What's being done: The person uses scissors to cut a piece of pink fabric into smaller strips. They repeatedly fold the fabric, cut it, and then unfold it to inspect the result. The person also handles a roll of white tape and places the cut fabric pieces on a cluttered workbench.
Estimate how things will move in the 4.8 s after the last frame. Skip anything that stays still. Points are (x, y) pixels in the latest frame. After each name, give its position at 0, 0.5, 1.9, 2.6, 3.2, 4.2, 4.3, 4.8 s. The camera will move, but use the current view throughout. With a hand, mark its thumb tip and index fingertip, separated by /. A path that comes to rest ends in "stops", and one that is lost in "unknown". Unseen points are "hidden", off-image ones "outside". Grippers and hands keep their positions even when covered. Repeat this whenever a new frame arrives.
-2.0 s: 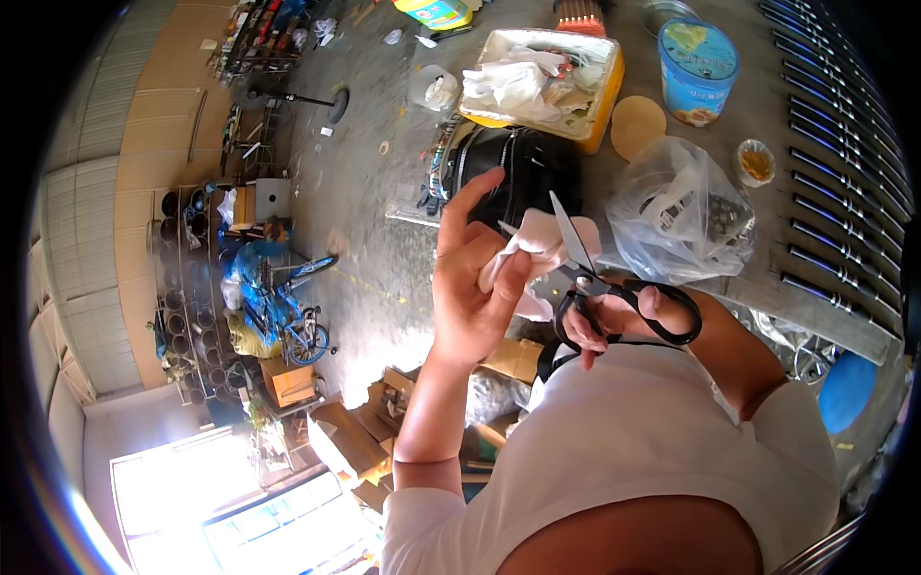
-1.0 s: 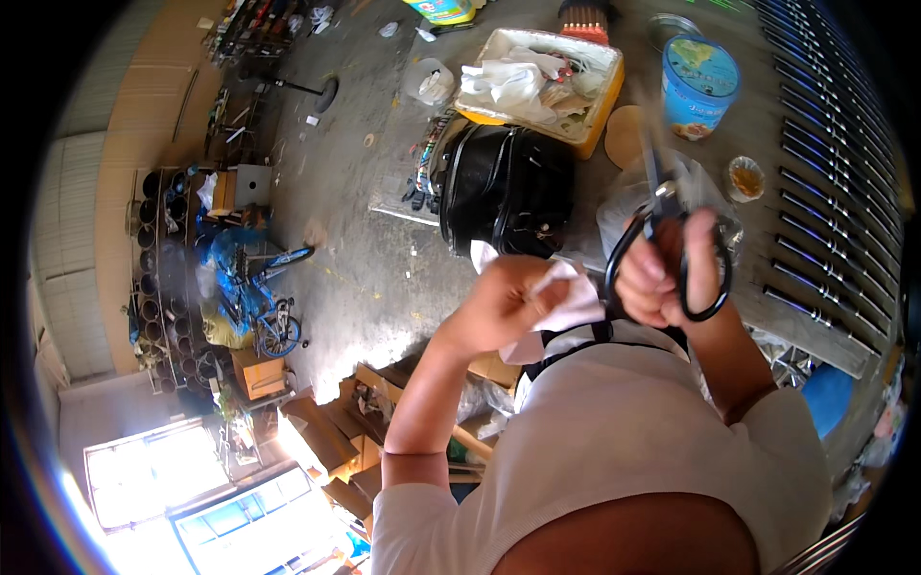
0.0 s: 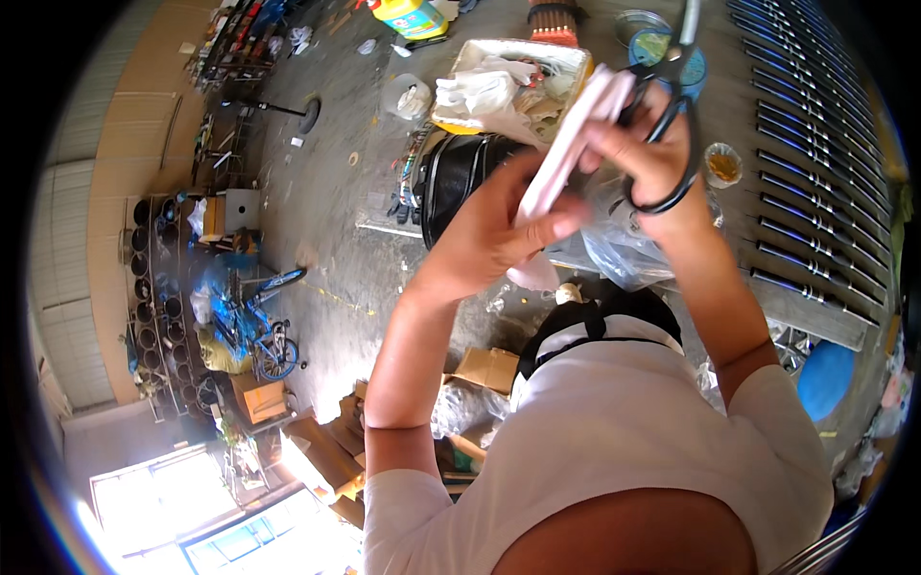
black-handled scissors: (672, 63) (680, 112) (592, 296) (583, 292) (648, 203) (616, 150) stops
pink fabric piece: (564, 155) (483, 174) (551, 219) (535, 279) (490, 311) (445, 365) (437, 355) (390, 295)
pink fabric piece: hidden hidden hidden hidden hidden (471, 294) (458, 274) (444, 284)
left hand: (579, 224)/(564, 165) (444, 208)/(468, 230) (546, 252)/(546, 238) (528, 266)/(542, 286) (448, 281)/(463, 306) (392, 311)/(443, 305) (386, 315)/(422, 276) (402, 283)/(416, 280)
right hand: (592, 134)/(597, 102) (662, 126)/(647, 130) (610, 391)/(582, 306) (597, 322)/(605, 343) (664, 224)/(673, 205) (502, 313)/(476, 267) (483, 303)/(471, 266) (467, 251)/(456, 225)

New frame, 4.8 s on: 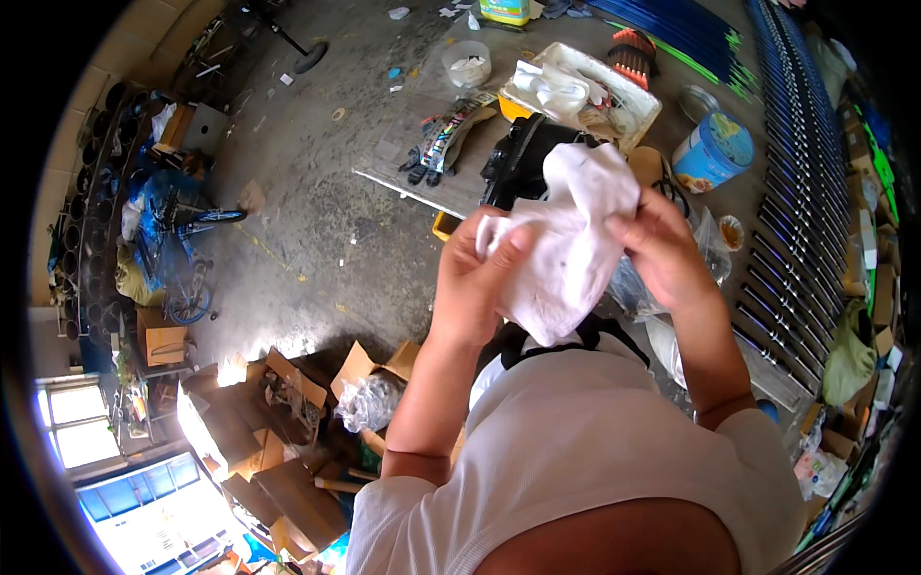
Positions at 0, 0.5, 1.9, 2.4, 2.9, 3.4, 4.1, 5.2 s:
pink fabric piece: (489, 237) (431, 220) (332, 240) (344, 241) (342, 247) (349, 251) (356, 252) (443, 312)
pink fabric piece: (568, 244) (529, 254) (468, 306) (464, 301) (475, 307) (482, 325) (449, 287) (505, 250)
left hand: (524, 226)/(527, 231) (461, 216)/(469, 208) (385, 236)/(360, 253) (392, 248)/(367, 253) (388, 243)/(368, 257) (396, 249)/(369, 261) (381, 268)/(371, 267) (425, 267)/(491, 272)
right hand: (614, 218)/(594, 191) (594, 259)/(564, 197) (648, 305)/(654, 275) (616, 304)/(621, 306) (594, 330)/(651, 340) (615, 322)/(650, 362) (623, 268)/(633, 220) (540, 236)/(532, 217)

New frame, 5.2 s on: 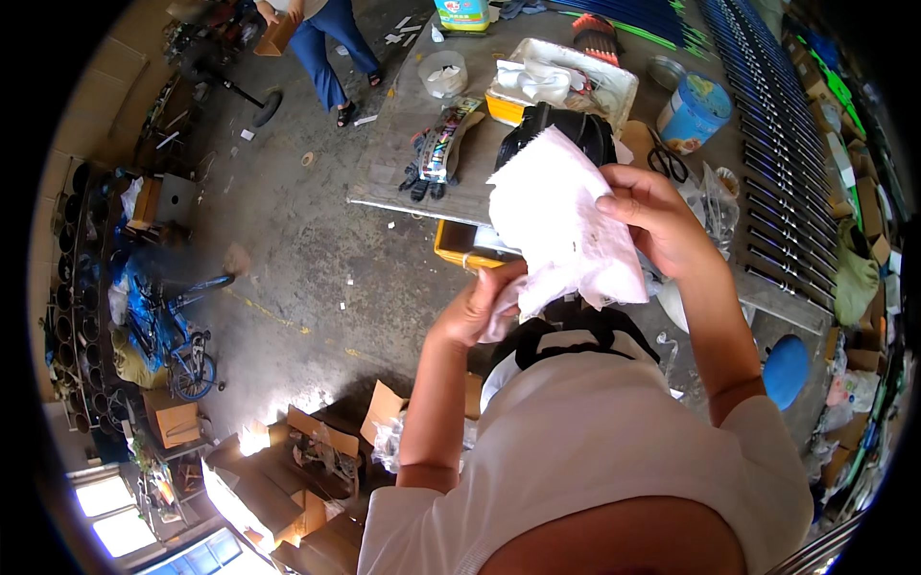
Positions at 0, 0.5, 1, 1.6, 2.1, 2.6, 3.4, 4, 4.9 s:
pink fabric piece: (499, 312) hidden hidden (571, 294) (639, 215) (679, 196) (698, 84) (681, 99) (653, 122)
pink fabric piece: (564, 227) (570, 229) (577, 253) (619, 227) (734, 162) (714, 109) (709, 99) stops
left hand: (478, 265)/(533, 263) (534, 250)/(545, 234) (529, 242)/(537, 262) (596, 244)/(594, 225) (650, 199)/(637, 176) (667, 163)/(656, 162) (687, 71)/(688, 70) (639, 31)/(636, 54) (636, 87)/(632, 86)
right hand: (601, 203)/(583, 190) (622, 219)/(615, 215) (624, 206)/(601, 170) (616, 234)/(620, 204) (724, 167)/(725, 149) (715, 115)/(716, 114) (749, 107)/(736, 95) (699, 74)/(689, 76) (685, 92)/(656, 99)

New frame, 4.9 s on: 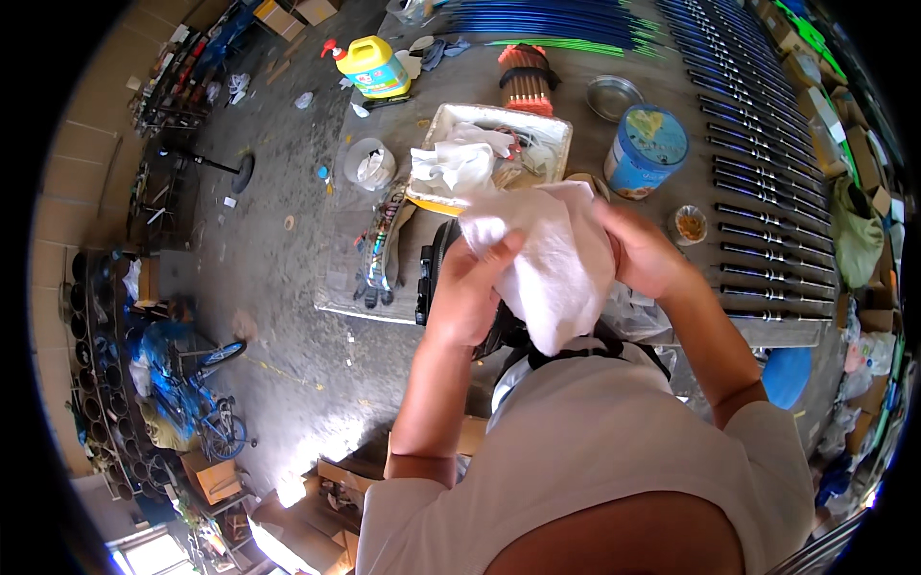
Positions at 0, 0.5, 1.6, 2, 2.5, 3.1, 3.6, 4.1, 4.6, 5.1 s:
pink fabric piece: (550, 259) (588, 305) (609, 278) (585, 285) (629, 235) (719, 170) (662, 131) (681, 133) (690, 142) (690, 142)
pink fabric piece: (537, 232) (537, 232) (537, 232) (537, 232) (537, 232) (537, 232) (537, 232) (537, 232) (506, 211) (504, 204)
left hand: (515, 238)/(521, 216) (464, 253)/(489, 250) (534, 289)/(573, 232) (540, 230)/(562, 231) (610, 263)/(608, 200) (627, 201)/(624, 191) (497, 282)/(495, 282) (525, 264)/(526, 261) (544, 299)/(544, 290) (507, 333)/(511, 302)
right hand: (598, 194)/(565, 205) (695, 267)/(671, 266) (627, 224)/(609, 188) (636, 246)/(625, 167) (651, 253)/(652, 218) (735, 164)/(736, 156) (676, 134)/(684, 118) (704, 133)/(696, 125) (529, 217)/(530, 208) (556, 179)/(544, 179)

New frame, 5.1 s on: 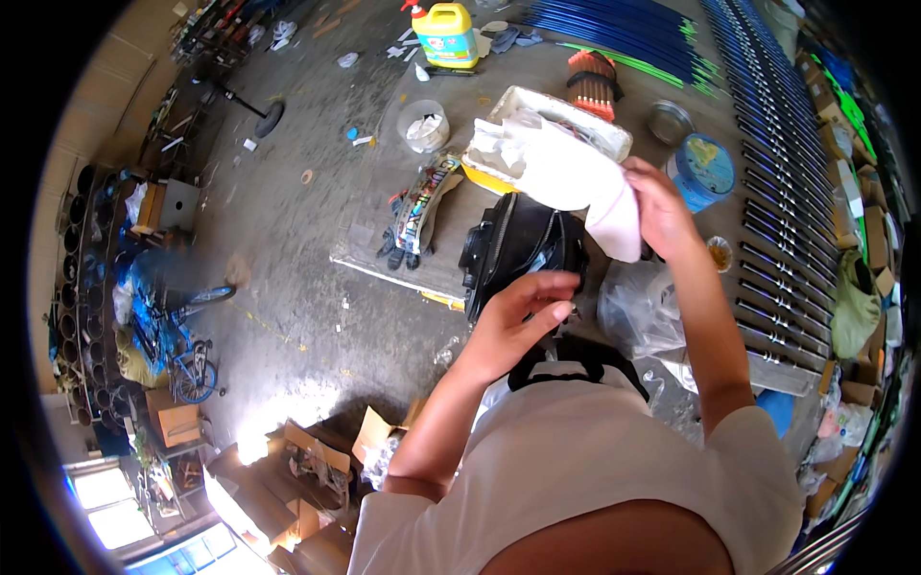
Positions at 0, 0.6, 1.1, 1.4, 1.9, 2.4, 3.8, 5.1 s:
pink fabric piece: (583, 184) (596, 304) (595, 293) (595, 294) (664, 338) (635, 314) (566, 263) (579, 242)
left hand: (566, 308)/(570, 280) (596, 281)/(605, 250) (569, 318)/(582, 251) (559, 296)/(563, 218) (503, 255)/(529, 280) (480, 197)/(485, 218) (503, 196)/(520, 186) (485, 199)/(483, 195)
right hand: (630, 175)/(617, 173) (672, 285)/(615, 241) (650, 265)/(636, 223) (656, 284)/(664, 201) (732, 309)/(766, 282) (748, 262)/(752, 231) (654, 222)/(638, 214) (689, 187)/(662, 182)

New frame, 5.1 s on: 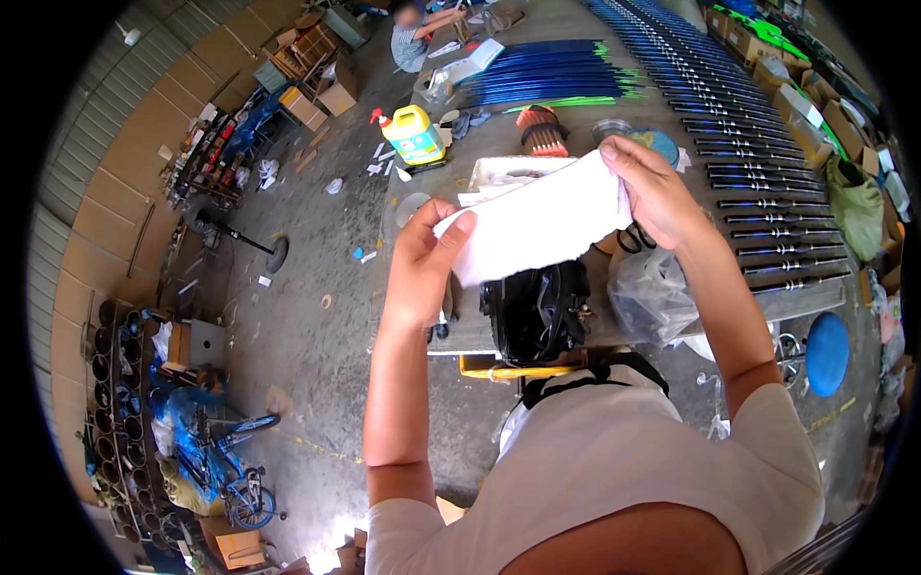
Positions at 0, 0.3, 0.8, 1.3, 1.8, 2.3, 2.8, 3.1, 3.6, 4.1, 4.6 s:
pink fabric piece: (540, 218) (529, 239) (565, 268) (597, 269) (692, 237) (699, 160) (662, 162) (667, 159) hidden hidden hidden
left hand: (467, 216)/(467, 218) (457, 217)/(465, 217) (551, 256)/(554, 241) (593, 247)/(591, 229) (641, 231)/(670, 228) (611, 187)/(619, 184) (550, 276)/(549, 272) (554, 280)/(551, 277) (511, 428)/(521, 432) (584, 530)/(578, 528) (641, 503)/(641, 501)
right hand: (603, 152)/(587, 161) (570, 215)/(559, 169) (585, 189)/(565, 180) (623, 267)/(603, 254) (722, 209)/(699, 185) (701, 148)/(702, 136) (678, 170)/(671, 163) (691, 158)/(683, 152) (656, 221)/(669, 232) (614, 400)/(616, 398) (573, 331)/(572, 329)

